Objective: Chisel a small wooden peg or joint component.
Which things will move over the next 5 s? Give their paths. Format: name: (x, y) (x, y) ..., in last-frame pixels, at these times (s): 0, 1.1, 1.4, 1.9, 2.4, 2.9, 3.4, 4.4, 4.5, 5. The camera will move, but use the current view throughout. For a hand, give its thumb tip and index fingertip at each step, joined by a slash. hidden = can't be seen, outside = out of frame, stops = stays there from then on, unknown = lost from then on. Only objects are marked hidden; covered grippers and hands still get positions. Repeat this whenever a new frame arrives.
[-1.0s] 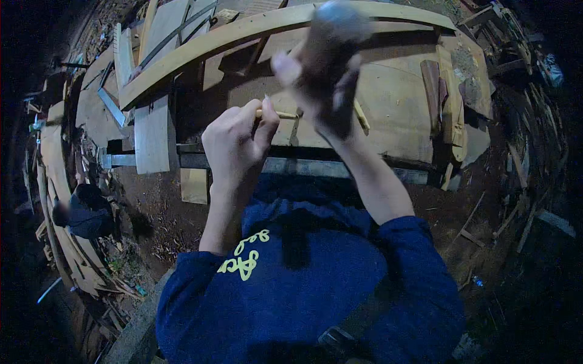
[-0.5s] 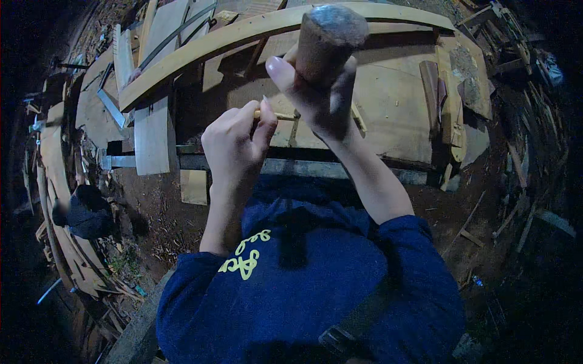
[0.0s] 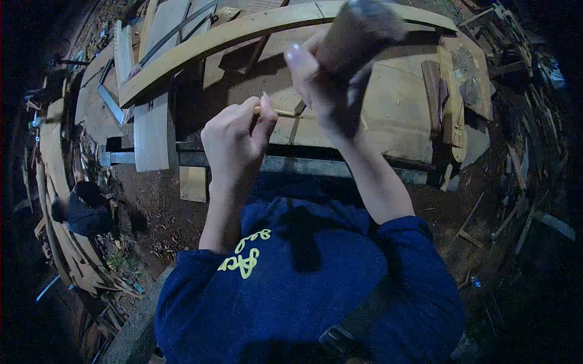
wooden-handled chisel: (350, 45) (355, 46) (353, 44) (349, 37) (361, 35) (319, 44) (349, 47) (313, 50) (342, 39) (320, 49)
thin wooden peg: (276, 112) (269, 111) (268, 112) (279, 113) (280, 113) (282, 111) (283, 110) (285, 111) (288, 112) (290, 108)
left hand: (270, 102)/(257, 120) (256, 97)/(246, 125) (260, 97)/(248, 127) (270, 96)/(258, 124) (271, 98)/(259, 119) (272, 91)/(256, 116) (275, 91)/(262, 115) (274, 96)/(258, 111) (279, 98)/(260, 114) (280, 85)/(264, 110)
right hand: (280, 59)/(288, 66) (292, 47)/(302, 67) (285, 46)/(295, 64) (281, 48)/(292, 62) (274, 54)/(285, 59) (271, 57)/(281, 60) (279, 56)/(289, 67) (275, 64)/(281, 63) (268, 64)/(275, 62) (269, 66)/(278, 66)

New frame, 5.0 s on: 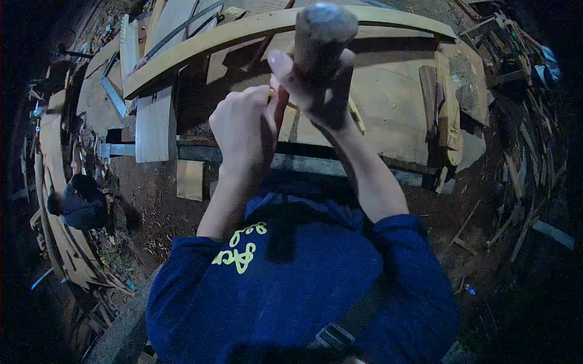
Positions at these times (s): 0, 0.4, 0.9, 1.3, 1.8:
wooden-handled chisel: (320, 47) (349, 39) (325, 38) (334, 34) (336, 42)
thin wooden peg: (290, 104) (291, 103) (292, 104) (290, 103) (287, 92)
left hand: (281, 81)/(265, 105) (284, 80)/(270, 103) (282, 85)/(267, 107) (285, 85)/(267, 108) (294, 86)/(275, 102)
right hand: (272, 61)/(280, 62) (282, 56)/(291, 61) (280, 52)/(292, 57) (276, 58)/(285, 59) (291, 51)/(299, 53)

